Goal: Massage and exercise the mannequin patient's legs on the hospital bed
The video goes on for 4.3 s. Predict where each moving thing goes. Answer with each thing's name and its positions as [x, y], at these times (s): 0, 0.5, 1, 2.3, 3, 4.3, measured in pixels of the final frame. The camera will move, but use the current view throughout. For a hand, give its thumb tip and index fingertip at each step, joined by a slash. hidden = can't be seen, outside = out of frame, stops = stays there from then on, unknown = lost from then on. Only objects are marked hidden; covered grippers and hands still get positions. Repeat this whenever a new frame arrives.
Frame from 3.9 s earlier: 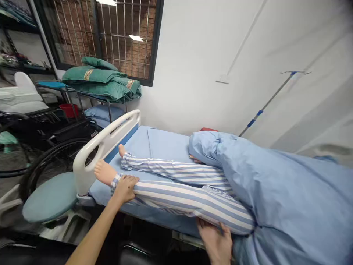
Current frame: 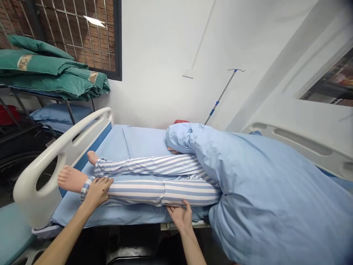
left hand: [105, 190]/[114, 182] [103, 195]/[112, 186] [104, 193]/[112, 186] [104, 194]/[111, 185] [108, 195]/[114, 185] [116, 181]/[115, 184]
right hand: [183, 199]/[177, 196] [181, 199]/[176, 197] [177, 200]/[175, 200] [177, 202]/[174, 201] [176, 201]/[173, 199] [158, 181]/[158, 183]

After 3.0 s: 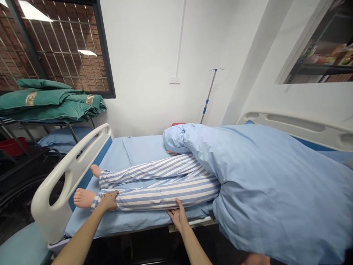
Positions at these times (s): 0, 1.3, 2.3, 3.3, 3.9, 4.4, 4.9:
left hand: [113, 203]/[118, 194] [120, 189]/[119, 193] [116, 191]/[116, 192] [121, 192]/[121, 193] [120, 194]/[122, 195] [118, 191]/[120, 192] [119, 190]/[119, 192]
right hand: [176, 199]/[175, 198] [159, 183]/[159, 186] [156, 185]/[158, 187] [158, 184]/[158, 186] [160, 183]/[159, 186] [160, 183]/[159, 187] [158, 184]/[158, 187]

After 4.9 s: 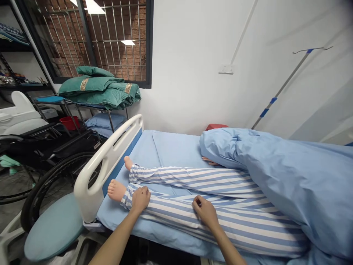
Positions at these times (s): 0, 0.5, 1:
mannequin leg in striped pajamas: [185, 213] [184, 213] [177, 209]
right hand: [196, 201]/[195, 203] [156, 184]/[156, 179] [127, 172]/[130, 163]

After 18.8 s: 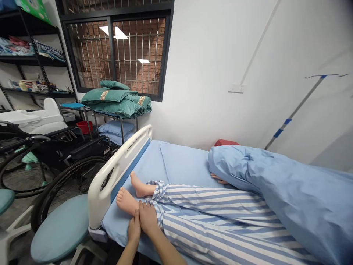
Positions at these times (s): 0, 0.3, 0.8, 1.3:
left hand: [137, 210]/[142, 217] [136, 214]/[139, 219] [136, 181]/[137, 179] [136, 172]/[136, 174]
right hand: [141, 210]/[140, 202] [139, 216]/[138, 209] [141, 197]/[142, 188] [139, 193]/[143, 184]

